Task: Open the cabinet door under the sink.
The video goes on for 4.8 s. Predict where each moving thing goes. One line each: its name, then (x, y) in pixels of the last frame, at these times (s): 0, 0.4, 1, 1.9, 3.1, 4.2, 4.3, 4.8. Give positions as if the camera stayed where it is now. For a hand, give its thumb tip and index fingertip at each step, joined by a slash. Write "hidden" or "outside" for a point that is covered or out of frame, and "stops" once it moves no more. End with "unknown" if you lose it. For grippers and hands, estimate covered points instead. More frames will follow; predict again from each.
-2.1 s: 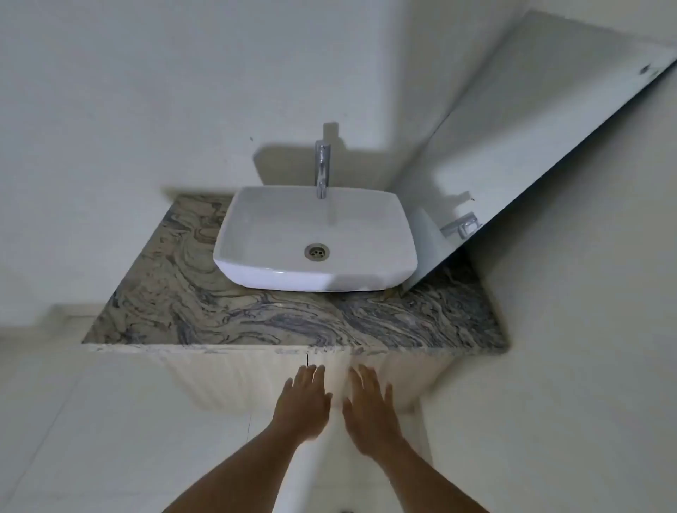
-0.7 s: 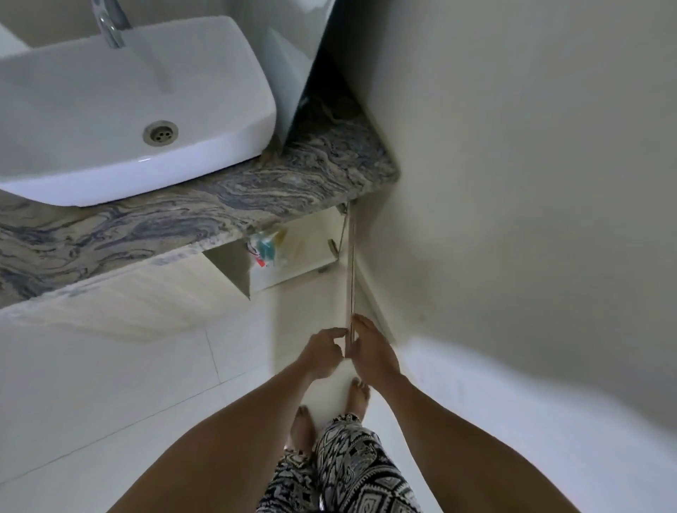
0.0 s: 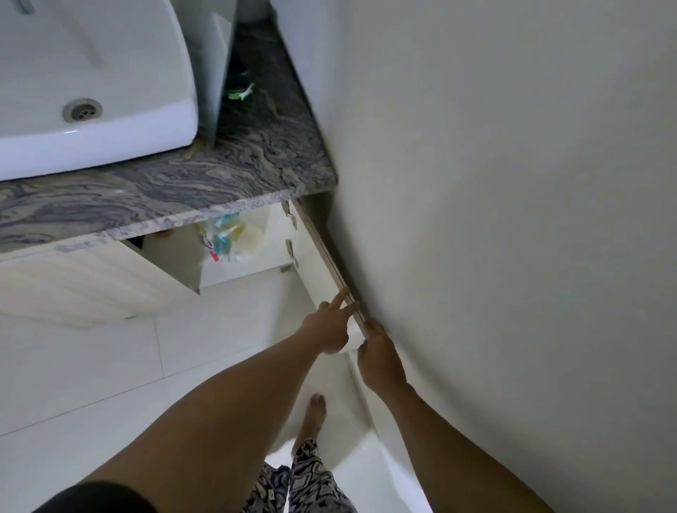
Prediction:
light wood cabinet door: (323, 275) (323, 273) (340, 280) stops
light wood cabinet door: (90, 286) (90, 286) (90, 286) (95, 291) (14, 359) (71, 344) stops
left hand: (335, 326)/(358, 299) (314, 324)/(316, 291) (131, 311)/(103, 286) (44, 299)/(34, 258) outside (1, 393)/outside (37, 376)/(24, 332) (165, 304)/(156, 277)
right hand: (366, 342)/(362, 317) (351, 317)/(349, 296) (180, 290)/(175, 267) (85, 291)/(87, 250) outside (83, 334)/(74, 309) (119, 328)/(113, 303) (228, 281)/(226, 264)

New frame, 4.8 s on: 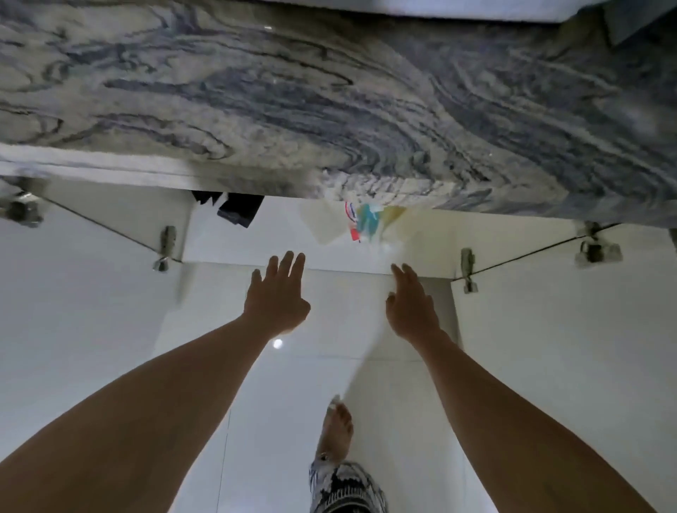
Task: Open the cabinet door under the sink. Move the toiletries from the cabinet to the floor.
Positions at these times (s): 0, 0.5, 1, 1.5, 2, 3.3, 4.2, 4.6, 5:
small blue pump bottle: (367, 221) (367, 221) (367, 221) (367, 221) (367, 221) (380, 299) (373, 313) stops
cream pump bottle: (396, 243) (396, 243) (396, 243) (396, 243) (396, 243) (401, 323) stops
left hand: (300, 297)/(299, 251) (310, 263)/(289, 242) (300, 274)/(282, 259) (317, 283)/(303, 269) (358, 271)/(350, 250) (398, 298)/(382, 297) (387, 313)/(377, 309) (381, 266)/(365, 262) (364, 214)/(352, 220)
right hand: (394, 294)/(395, 264) (398, 230)/(400, 219) (379, 241)/(380, 232) (395, 257)/(389, 237) (406, 260)/(397, 238) (398, 324)/(414, 300) (400, 329)/(412, 302) (411, 276)/(418, 253) (395, 234)/(394, 205)

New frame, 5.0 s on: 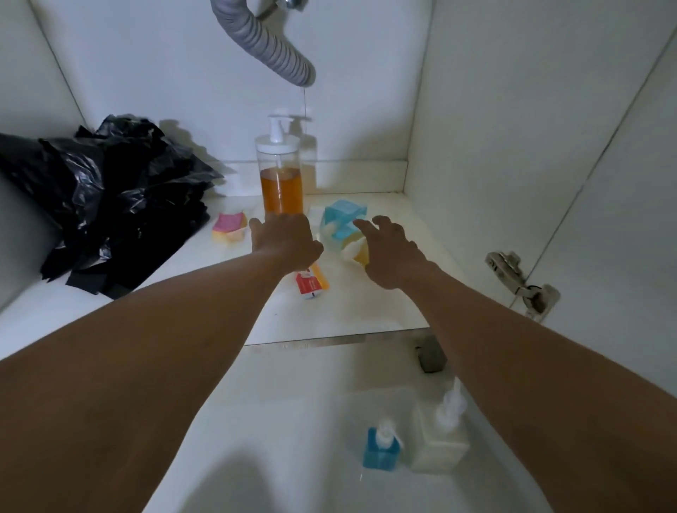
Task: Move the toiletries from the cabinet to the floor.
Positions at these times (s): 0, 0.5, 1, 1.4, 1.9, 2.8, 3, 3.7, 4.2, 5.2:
small clear pump bottle: (315, 231) (319, 229) (323, 228) (392, 384) (395, 510) (386, 504) stops
small yellow pump bottle: (358, 251) (360, 263) (404, 251) (459, 393) (445, 500) outside outside stops
red and white toothpaste tube: (307, 279) (307, 279) (307, 279) (307, 279) (307, 279) (307, 279) (307, 279) (307, 279) (298, 270) (308, 334)
yellow toothbrush: (318, 275) (318, 275) (318, 275) (318, 275) (318, 275) (318, 275) (318, 275) (304, 257) (299, 253) (314, 296)
left hand: (319, 239)/(301, 243) (310, 230)/(298, 236) (323, 187)/(303, 195) (414, 329)/(383, 327) (417, 490)/(403, 444) (406, 483)/(389, 419) (382, 394)/(356, 345) (302, 280)/(272, 261) (262, 270)/(277, 247) (311, 351)/(314, 343)
right hand: (374, 264)/(360, 220) (374, 255)/(357, 223) (408, 281)/(418, 211) (472, 441)/(459, 350) outside/(442, 466) outside/(434, 442) (411, 402)/(417, 346) (320, 278)/(322, 261) (308, 282)/(310, 260) (312, 339)/(322, 333)

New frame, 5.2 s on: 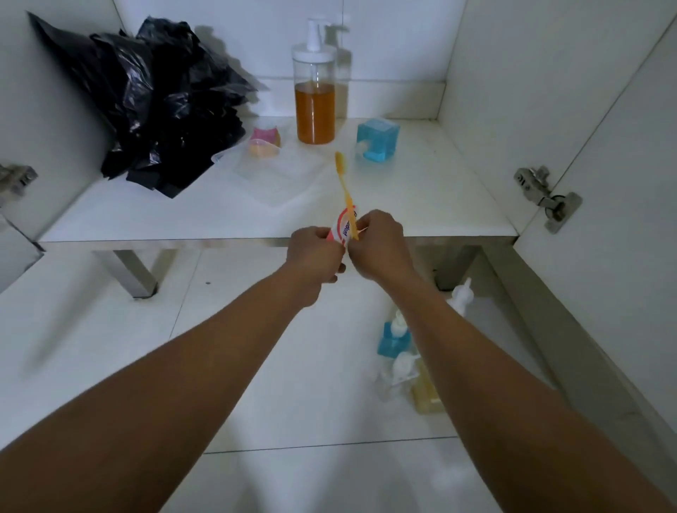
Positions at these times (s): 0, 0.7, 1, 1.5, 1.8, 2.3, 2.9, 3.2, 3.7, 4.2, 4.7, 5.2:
red and white toothpaste tube: (341, 226) (317, 366) (317, 373) stops
yellow toothbrush: (347, 197) (332, 343) (325, 349) (330, 361) stops
clear plastic container: (273, 172) (273, 172) (273, 172) (273, 172) (273, 172) (266, 178) (250, 193) (251, 286) (270, 353) (276, 343) stops
left hand: (342, 243)/(345, 238) (325, 378)/(318, 371) (321, 377)/(314, 376) (317, 291)/(309, 288) (309, 194)/(299, 187) (256, 176)/(236, 167) (217, 216)/(208, 195) (217, 293)/(209, 287) (231, 366)/(234, 355) (250, 303)/(237, 289) (298, 198)/(282, 184) (285, 170)/(249, 146)
right hand: (343, 235)/(352, 232) (321, 371)/(334, 351) (319, 382)/(330, 360) (333, 288)/(333, 278) (318, 207)/(320, 193) (298, 160)/(311, 154) (284, 209)/(288, 207) (282, 304)/(294, 302) (295, 357)/(298, 359) (296, 292)/(305, 287) (332, 200)/(344, 201) (367, 167)/(392, 121)

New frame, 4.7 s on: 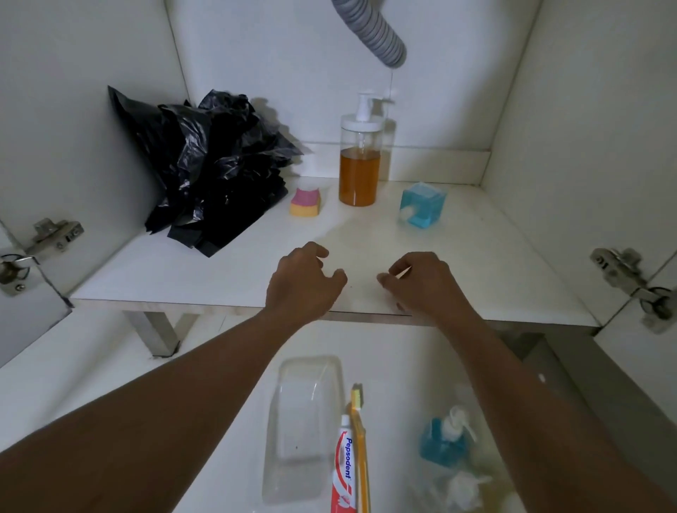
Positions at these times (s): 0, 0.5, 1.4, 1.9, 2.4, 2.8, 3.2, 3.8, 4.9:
pink and yellow sponge: (306, 202) (306, 202) (310, 231) (328, 327) (360, 380) (382, 407) (389, 424) (383, 429) (383, 429)
small blue pump bottle: (422, 205) (422, 205) (397, 231) (377, 338) (402, 372) (413, 392) (419, 392) (425, 399) (426, 388)
left hand: (341, 267)/(324, 250) (326, 232)/(291, 207) (303, 244)/(300, 229) (337, 359)/(323, 333) (373, 402)/(363, 387) (407, 416)/(386, 409) (406, 434)/(387, 419) (404, 392)/(390, 368) (365, 214)/(334, 192)
right hand: (377, 271)/(390, 271) (412, 233)/(441, 188) (387, 249)/(401, 222) (354, 366)/(389, 323) (389, 384)/(394, 355) (396, 386)/(405, 367) (413, 380)/(421, 373) (436, 378)/(435, 365) (352, 195)/(386, 178)

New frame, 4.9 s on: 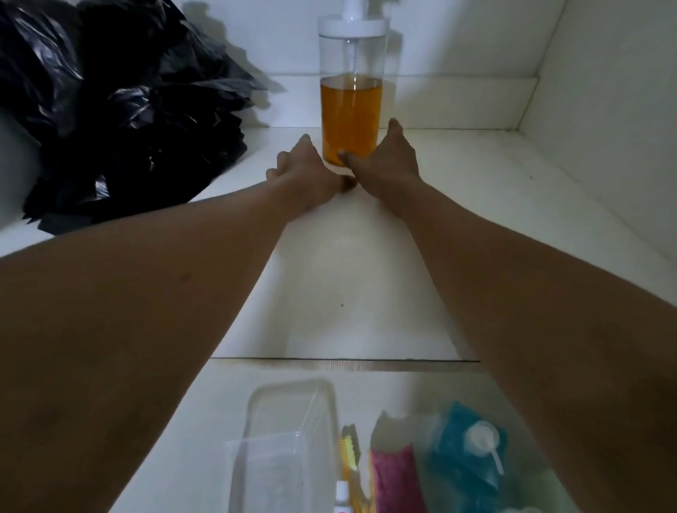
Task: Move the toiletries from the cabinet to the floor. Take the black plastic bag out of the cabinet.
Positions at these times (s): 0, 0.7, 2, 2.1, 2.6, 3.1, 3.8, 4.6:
tall amber pump bottle: (351, 93) (346, 128) outside outside outside outside outside hidden
left hand: (362, 177)/(315, 145) (352, 214)/(310, 157) outside outside outside outside (441, 242)/(372, 180) (113, 161)/(5, 128)
right hand: (340, 148)/(391, 119) (334, 186)/(397, 147) outside outside outside outside (551, 244)/(571, 188) (71, 120)/(168, 95)

